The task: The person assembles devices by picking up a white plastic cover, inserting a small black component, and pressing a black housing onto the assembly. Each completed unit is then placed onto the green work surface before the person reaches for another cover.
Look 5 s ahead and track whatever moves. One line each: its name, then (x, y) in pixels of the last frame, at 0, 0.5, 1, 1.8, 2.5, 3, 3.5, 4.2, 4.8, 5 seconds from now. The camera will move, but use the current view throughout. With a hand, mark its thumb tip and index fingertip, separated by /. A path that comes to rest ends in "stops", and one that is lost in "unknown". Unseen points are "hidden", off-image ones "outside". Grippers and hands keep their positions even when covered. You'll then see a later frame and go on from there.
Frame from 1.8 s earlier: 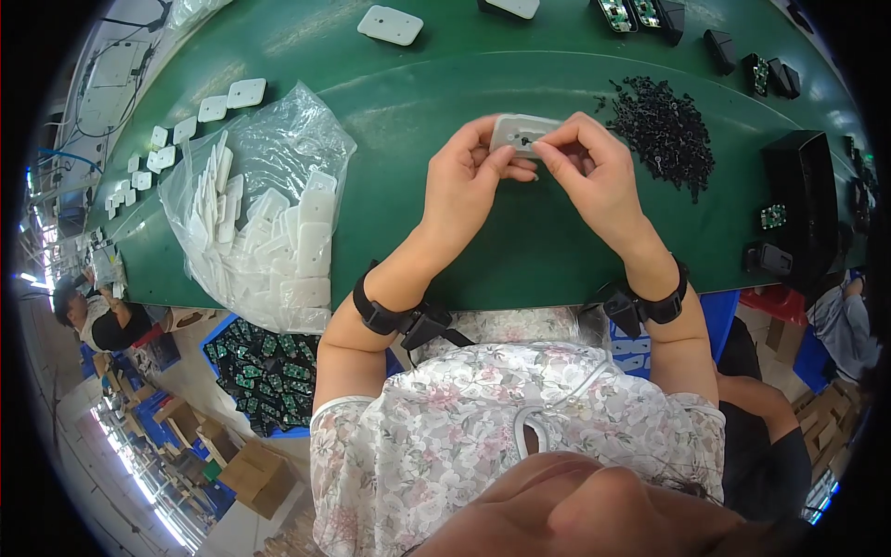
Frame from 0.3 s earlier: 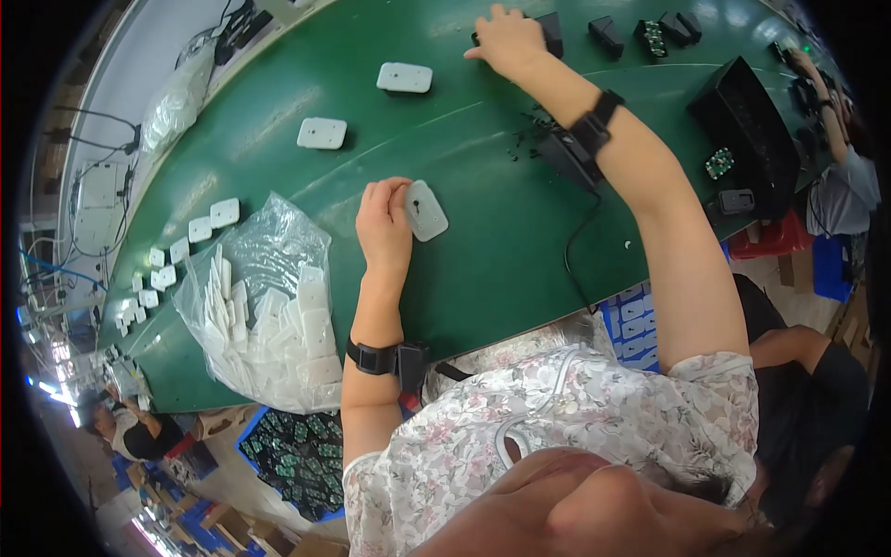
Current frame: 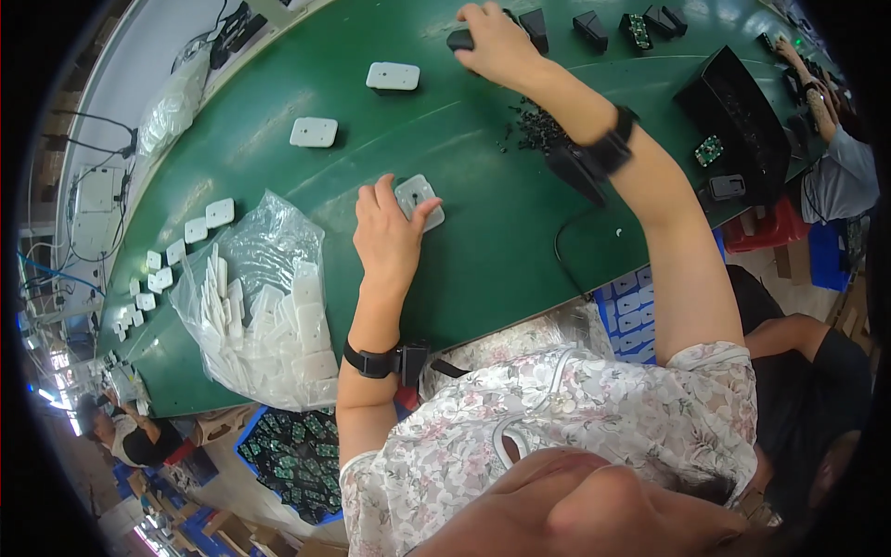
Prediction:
black housing with circuit board: (471, 38) (490, 212) (432, 187) (439, 196) (432, 224) (436, 229) (445, 218) (484, 216) (506, 210) (498, 229)
small black component: (416, 198) (436, 181) hidden hidden hidden (426, 195) stops
left hand: (430, 198)/(393, 176) (419, 205)/(412, 170) (407, 207)/(405, 170) (445, 202)/(429, 180) (428, 228)/(422, 211) (433, 230)/(423, 210) (439, 221)/(428, 202) (479, 212)/(472, 192) (500, 213)/(494, 190) (492, 226)/(493, 190)
right hand: (462, 48)/(466, 24) (510, 215)/(495, 188) (456, 191)/(438, 165) (471, 182)/(446, 182) (449, 237)/(438, 202) (447, 243)/(435, 207) (454, 230)/(447, 192) (492, 228)/(490, 193) (515, 222)/(510, 191) (522, 223)/(500, 196)

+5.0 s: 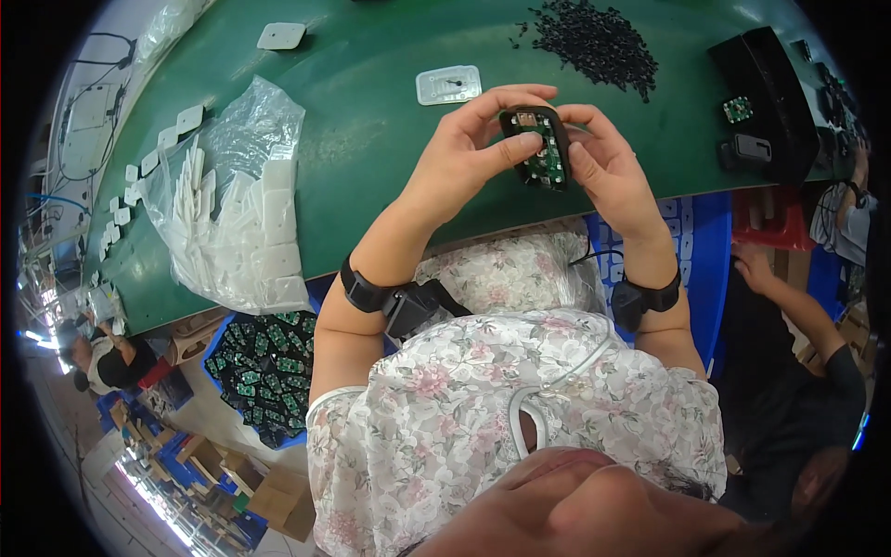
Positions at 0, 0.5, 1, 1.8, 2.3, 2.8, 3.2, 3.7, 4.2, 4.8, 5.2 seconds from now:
white plastic cover: (448, 85) (448, 85) (447, 70) (445, 46) outside outside stops
white plastic cover: hidden hidden hidden hidden hidden hidden (280, 177) (408, 130) (433, 124) (469, 127) (455, 75)
black housing with circuit board: (537, 146) (463, 70) (439, 90) (453, 62) (421, 21) outside stops
small black component: hidden hidden hidden hidden hidden hidden hidden hidden (504, 35) (461, 86) (454, 80)
left hand: (537, 138)/(544, 97) (409, 104)/(409, 62) (412, 116)/(439, 77) (436, 61)/(444, 63) (349, 120)/(335, 98) (267, 189)/(252, 181) (291, 165)/(286, 154) (408, 139)/(391, 106) (434, 110)/(416, 89) (456, 98)/(455, 89) (439, 88)/(445, 78)
right hand: (573, 144)/(548, 109) (487, 78)/(469, 45) (479, 98)/(449, 72) (464, 59)/(459, 38) outside outside outside (544, 29)/(544, 21) (508, 27)/(510, 27) (468, 80)/(470, 72) (473, 81)/(479, 74)

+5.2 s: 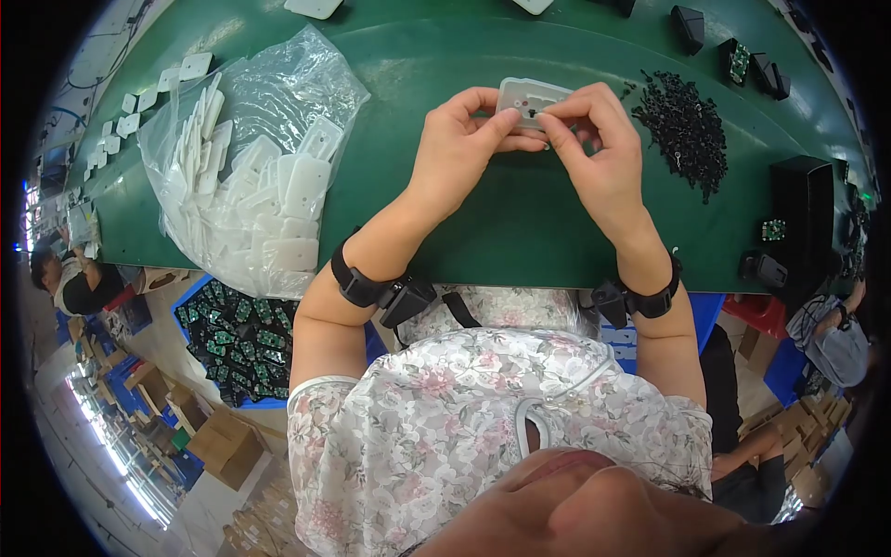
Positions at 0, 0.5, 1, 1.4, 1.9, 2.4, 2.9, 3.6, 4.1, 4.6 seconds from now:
white plastic cover: (532, 104) (534, 97) (534, 110) (516, 111) (496, 121) (516, 106) (515, 92) (514, 72) outside outside
black housing with circuit board: hidden hidden hidden outside outside (593, 128) (507, 113) (494, 64) outside outside
small black component: (532, 111) (522, 108) (513, 105) (506, 103) (495, 114) (521, 105) hidden hidden hidden hidden
left hand: (512, 111)/(517, 101) (519, 110)/(515, 105) (521, 116)/(513, 114) (494, 90)/(499, 89) (509, 116)/(482, 76) (491, 117)/(525, 75) (453, 127)/(498, 91) (498, 95)/(489, 71) (466, 90)/(449, 60) (298, 141)/(291, 125)
right hand: (549, 118)/(557, 114) (536, 112)/(546, 116) (539, 124)/(558, 102) (539, 94)/(551, 78) outside (602, 144)/(606, 114) (526, 121)/(514, 91) (536, 99)/(537, 56) outside outside

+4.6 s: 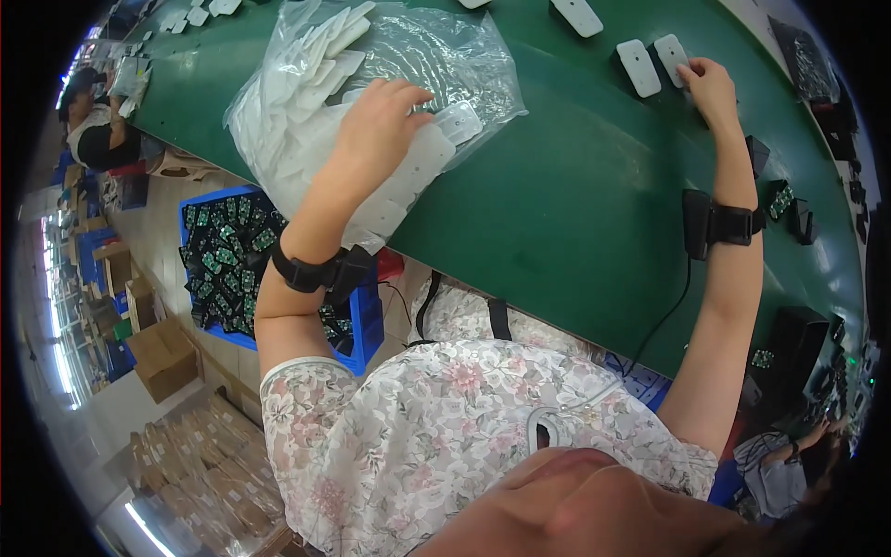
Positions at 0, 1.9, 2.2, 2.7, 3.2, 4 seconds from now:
white plastic cover: (672, 60) hidden hidden hidden (618, 47) (618, 47)
white plastic cover: hidden (628, 186) (631, 172) (635, 171) (630, 171) (605, 162)
black housing with circuit board: (659, 64) hidden hidden hidden hidden (617, 49)
small black component: hidden (631, 182) (622, 179) (626, 177) (615, 168) (599, 156)
left hand: (423, 111)/(424, 95) (612, 186)/(623, 174) (613, 180)/(616, 173) (614, 178)/(617, 177) (613, 177)/(609, 174) (589, 133)/(596, 137)
right hand: (679, 65)/(690, 61) (638, 190)/(642, 189) (634, 190)/(641, 191) (639, 186)/(648, 191) (624, 182)/(632, 188) (645, 148)/(655, 132)

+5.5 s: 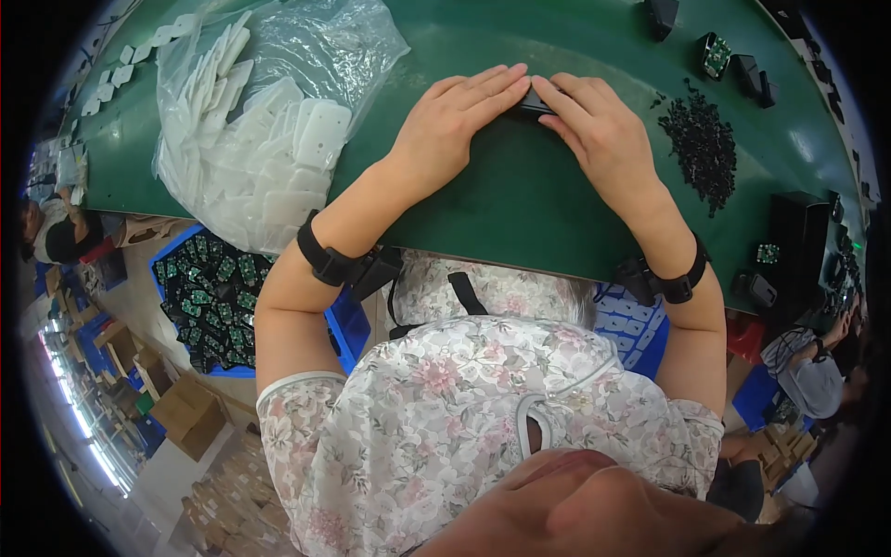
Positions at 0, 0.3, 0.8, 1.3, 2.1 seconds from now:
black housing with circuit board: (533, 99) (537, 92) (526, 95) (542, 94) outside
left hand: (473, 111)/(527, 81) (478, 113)/(538, 85) (486, 102)/(540, 70) (505, 132)/(541, 87) (427, 74)/(415, 43)
right hand: (551, 117)/(539, 81) (563, 119)/(551, 82) (564, 118)/(552, 82) (573, 120)/(555, 87) outside

